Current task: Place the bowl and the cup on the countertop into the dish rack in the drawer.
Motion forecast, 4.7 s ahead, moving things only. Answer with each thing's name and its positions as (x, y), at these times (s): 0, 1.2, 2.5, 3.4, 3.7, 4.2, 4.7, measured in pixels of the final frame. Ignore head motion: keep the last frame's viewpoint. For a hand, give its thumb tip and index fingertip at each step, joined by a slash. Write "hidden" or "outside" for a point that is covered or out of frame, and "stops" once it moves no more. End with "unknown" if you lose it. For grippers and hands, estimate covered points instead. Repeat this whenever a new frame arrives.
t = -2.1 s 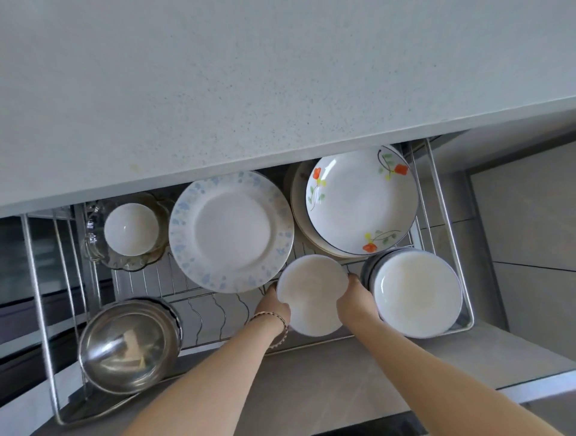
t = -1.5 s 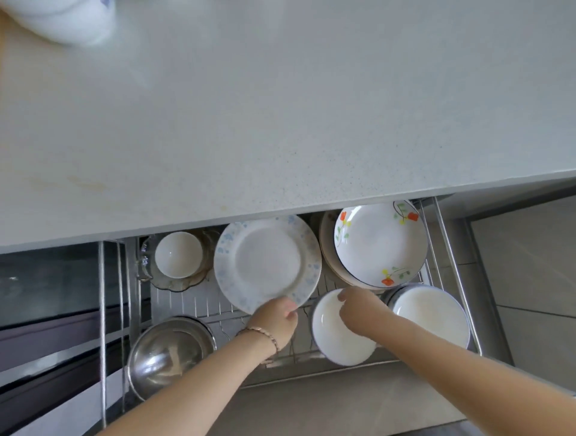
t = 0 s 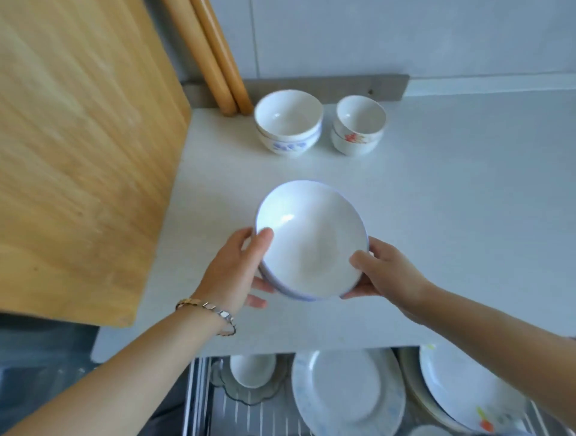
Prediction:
white bowl stack with blue rim: (311, 239) outside outside hidden hidden hidden outside
white bowl stack with blue floral pattern: (288, 120) (288, 120) (288, 120) (288, 120) (288, 120) (288, 122) (357, 274)
left hand: (272, 231)/(268, 231) outside outside (292, 192)/(292, 180) (270, 133)/(247, 136) (276, 149)/(266, 133) (319, 289)/(307, 251)
right hand: (351, 259)/(333, 250) outside outside (362, 212)/(354, 219) (314, 137)/(316, 153) (302, 143)/(308, 136) (396, 298)/(378, 274)

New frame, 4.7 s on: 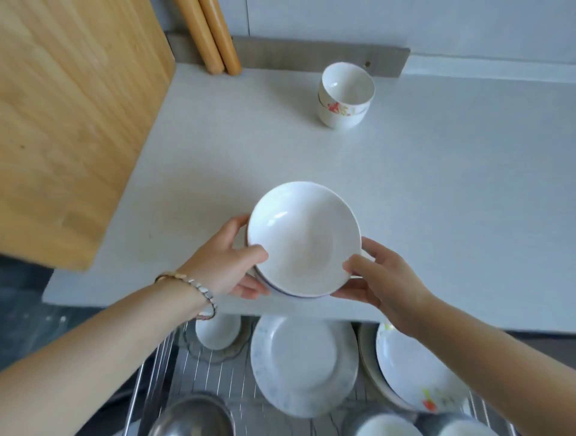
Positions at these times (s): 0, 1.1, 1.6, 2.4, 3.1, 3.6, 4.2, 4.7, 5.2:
white bowl stack with blue floral pattern: (303, 239) outside outside outside outside outside stops
left hand: (266, 252)/(260, 213) outside/(167, 393) outside/(164, 402) outside/(177, 409) outside/(175, 418) (237, 280)/(250, 273) (336, 88)/(312, 83) (335, 108)/(322, 94) (329, 121)/(327, 117)
right hand: (345, 270)/(330, 244) outside/(220, 418) outside/(230, 413) outside/(245, 406) outside/(261, 417) (292, 340)/(287, 333) (367, 101)/(369, 116) (351, 120)/(363, 108) (348, 122)/(357, 120)

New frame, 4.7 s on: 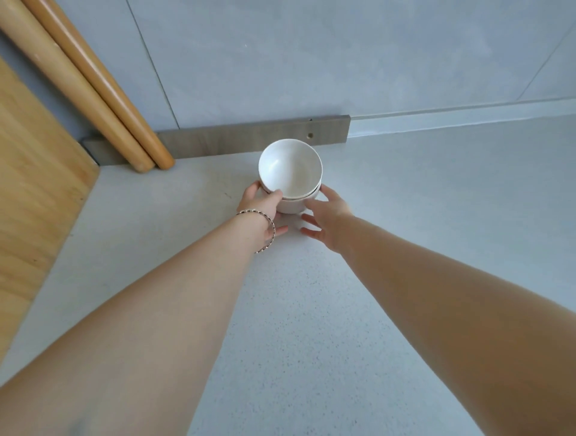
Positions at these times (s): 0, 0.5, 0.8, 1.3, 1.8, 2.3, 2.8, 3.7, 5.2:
small white cups with red pattern: (291, 173) (287, 185) (287, 187) outside outside outside outside outside outside
left hand: (281, 194)/(265, 179) (275, 210)/(274, 203) (275, 213)/(271, 206) outside/(302, 372) outside outside outside outside outside
right hand: (302, 203)/(314, 185) (298, 209)/(309, 200) (298, 216)/(310, 207) outside outside outside outside outside outside

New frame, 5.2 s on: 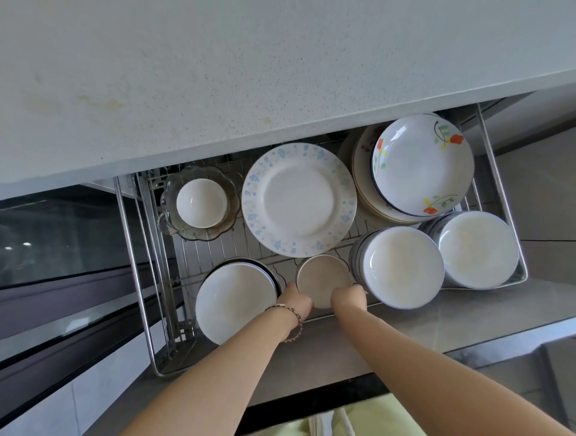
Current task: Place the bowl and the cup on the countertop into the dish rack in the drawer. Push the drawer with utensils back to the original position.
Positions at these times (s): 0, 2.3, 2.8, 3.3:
small white cups with red pattern: (324, 280) (311, 170) hidden hidden
drawer with wire dish rack: (328, 259) (331, 196) (332, 147) (354, 149)
right hand: (335, 294)/(341, 292) (470, 186)/(489, 191) (451, 128)/(439, 127) (447, 147)/(421, 132)

